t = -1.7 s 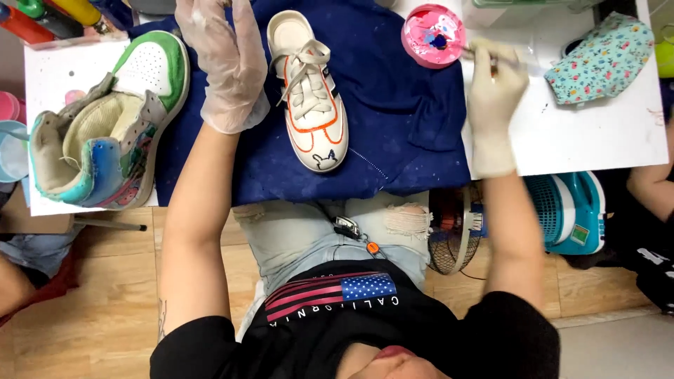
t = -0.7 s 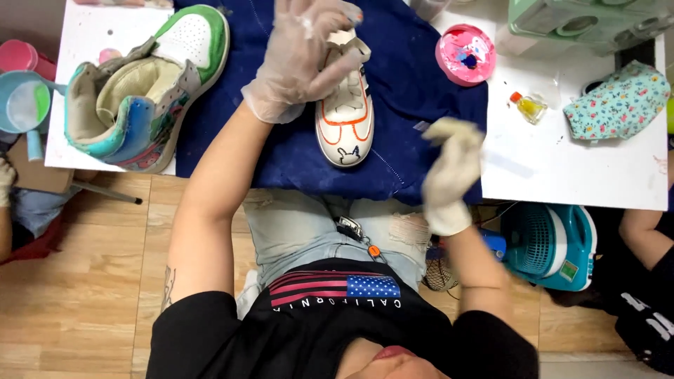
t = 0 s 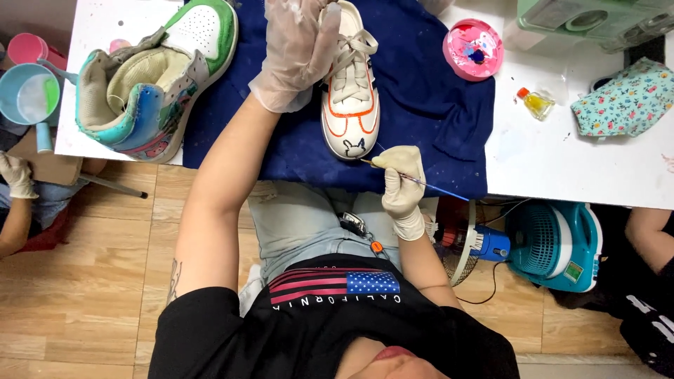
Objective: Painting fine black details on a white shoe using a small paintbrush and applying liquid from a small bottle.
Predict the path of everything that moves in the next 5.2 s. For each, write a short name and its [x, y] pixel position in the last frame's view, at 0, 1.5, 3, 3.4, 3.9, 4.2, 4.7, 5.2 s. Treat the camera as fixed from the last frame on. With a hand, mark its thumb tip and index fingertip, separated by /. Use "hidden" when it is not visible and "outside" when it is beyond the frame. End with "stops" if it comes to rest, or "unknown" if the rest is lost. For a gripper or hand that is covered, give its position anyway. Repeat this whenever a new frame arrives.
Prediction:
thin blue-handled paintbrush: [415, 180] [410, 187] [531, 59] [522, 54] [538, 76] [406, 204] [397, 194] [394, 194]
left hand: [331, 23]/[336, 3] [325, 9]/[327, 8] outside outside/[315, 8] outside outside outside outside
right hand: [391, 166]/[376, 162] [389, 168]/[378, 163] [512, 47]/[508, 55] [508, 43]/[506, 50] [517, 63]/[508, 69] [391, 184]/[381, 173] [372, 174]/[371, 169] [371, 172]/[370, 169]

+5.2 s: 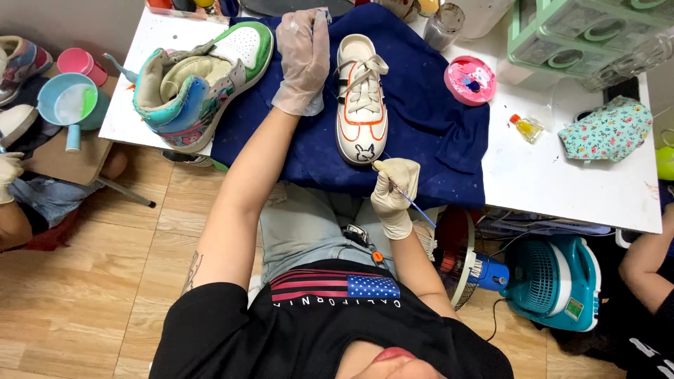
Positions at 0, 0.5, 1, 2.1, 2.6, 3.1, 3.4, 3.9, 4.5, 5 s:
white sneaker with orange trim: [361, 100] [361, 100] [361, 100] [361, 100] [371, 99] [285, 90] [175, 203] [236, 204] [260, 194] [321, 144]
thin blue-handled paintbrush: [403, 194] [409, 192] [407, 194] [493, 186] [497, 179] [503, 175] [501, 180] [496, 180] [494, 174] [497, 173]
left hand: [319, 18]/[324, 17] [318, 18]/[323, 22] [317, 18]/[323, 22] [363, 41]/[351, 35] [406, 83]/[382, 61] [290, 64]/[288, 68] outside/[76, 225] [189, 307]/[274, 195] [274, 215]/[279, 200] [343, 135]/[341, 117]
right hand: [384, 172]/[383, 170] [391, 170]/[389, 166] [388, 173]/[386, 171] [473, 166]/[467, 168] [484, 161]/[473, 161] [492, 158]/[482, 156] [490, 162]/[476, 158] [484, 160]/[472, 159] [482, 155]/[471, 157] [487, 155]/[476, 154]

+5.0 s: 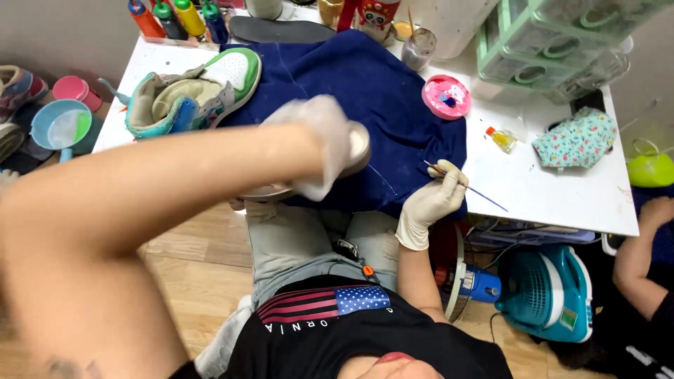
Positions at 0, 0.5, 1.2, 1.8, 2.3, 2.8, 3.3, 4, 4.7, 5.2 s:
white sneaker with orange trim: [300, 163] [345, 107] [345, 101] [361, 109] [356, 103] stops
thin blue-handled paintbrush: [465, 185] [446, 173] [401, 183] [416, 185] [417, 182] [413, 180] [415, 180] [411, 176] [415, 180] [422, 173]
left hand: [320, 154]/[319, 137] [371, 96]/[354, 81] [355, 65]/[359, 57] [342, 72]/[347, 75] [296, 32]/[316, 49] [291, 29]/[310, 48] stops
right hand: [456, 169]/[445, 168] [423, 158]/[415, 153] [373, 174]/[372, 162] [391, 171]/[385, 160] [388, 168]/[387, 157] [386, 168]/[384, 153] [386, 168]/[383, 155] [385, 166]/[382, 154] [385, 169]/[382, 156] [395, 159]/[390, 152]

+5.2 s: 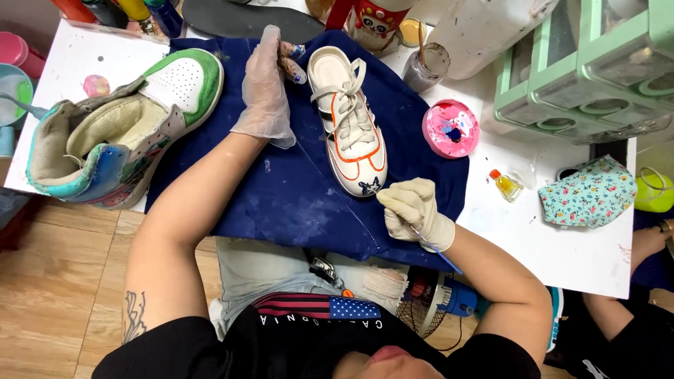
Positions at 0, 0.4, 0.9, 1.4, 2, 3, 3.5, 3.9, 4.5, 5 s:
thin blue-handled paintbrush: [417, 232] [408, 232] [415, 236] [410, 234] [412, 232] [524, 160] [501, 144] [478, 186] [431, 224] [453, 185]
left hand: [270, 27]/[293, 50] [269, 27]/[293, 50] [270, 29]/[293, 51] [269, 29]/[292, 50] [269, 30]/[291, 51] [274, 25]/[292, 47] [275, 24]/[298, 47] [286, 31]/[305, 56] [286, 35]/[303, 51] [307, 44]/[312, 40]
right hand: [387, 208]/[383, 199] [381, 209]/[373, 199] [385, 213]/[379, 203] [383, 212]/[374, 201] [384, 208]/[378, 198] [500, 134]/[492, 133] [479, 129]/[480, 139] [461, 169]/[455, 177] [402, 204]/[392, 191] [437, 170]/[432, 150]

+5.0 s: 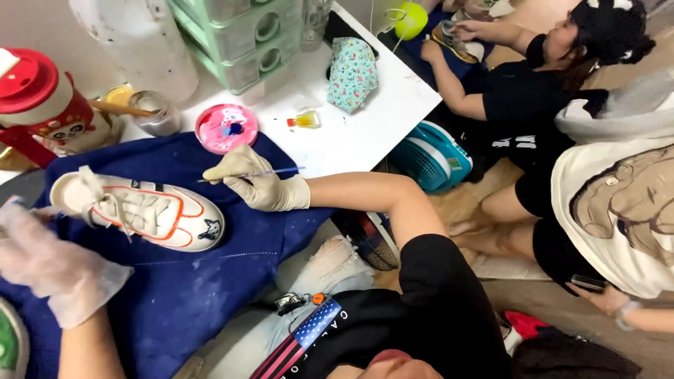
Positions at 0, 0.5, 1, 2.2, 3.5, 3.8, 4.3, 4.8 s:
white sneaker with orange trim: [140, 211] [140, 211] [140, 211] [140, 211] [110, 203] [125, 206] [125, 216] [122, 218]
thin blue-handled paintbrush: [251, 175] [286, 196] [276, 207] [254, 177] [257, 210] [249, 191] [265, 228] [267, 228]
left hand: [11, 215]/[21, 204] [46, 216]/[32, 201] outside outside [52, 205]/[66, 216] [65, 195]/[80, 200] [62, 199]/[84, 219] [62, 198]/[82, 233]
right hand: [225, 180]/[208, 172] [258, 203]/[238, 201] [248, 223]/[232, 226] [226, 197]/[216, 204] [241, 220]/[219, 217] [220, 205]/[211, 203] [240, 239]/[223, 240] [237, 239]/[222, 241]

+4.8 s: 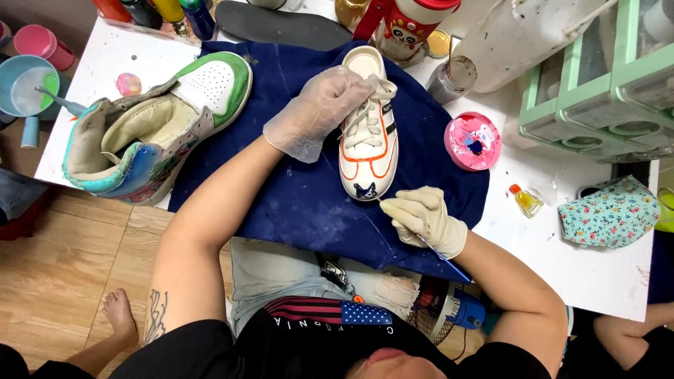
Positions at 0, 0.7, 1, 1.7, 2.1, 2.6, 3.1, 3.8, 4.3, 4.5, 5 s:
thin blue-handled paintbrush: [423, 240] [539, 199] [529, 161] [528, 158] [525, 159] [435, 233] [423, 241] [415, 248] [417, 247] [421, 244] [422, 242]
left hand: [372, 80]/[347, 110] [378, 86]/[357, 109] [386, 81]/[367, 108] [383, 90]/[364, 112] [383, 87]/[342, 108] [387, 88]/[356, 117] [383, 90]/[346, 109] [386, 90]/[347, 111] [387, 90]/[347, 111] [388, 89]/[348, 112] [387, 90]/[352, 115]
right hand: [395, 218]/[386, 207] [502, 174]/[501, 164] [510, 142]/[501, 146] [502, 143]/[492, 149] [506, 141]/[492, 144] [398, 212]/[397, 206] [389, 214]/[394, 209] [384, 220]/[390, 216] [386, 219]/[391, 213] stops

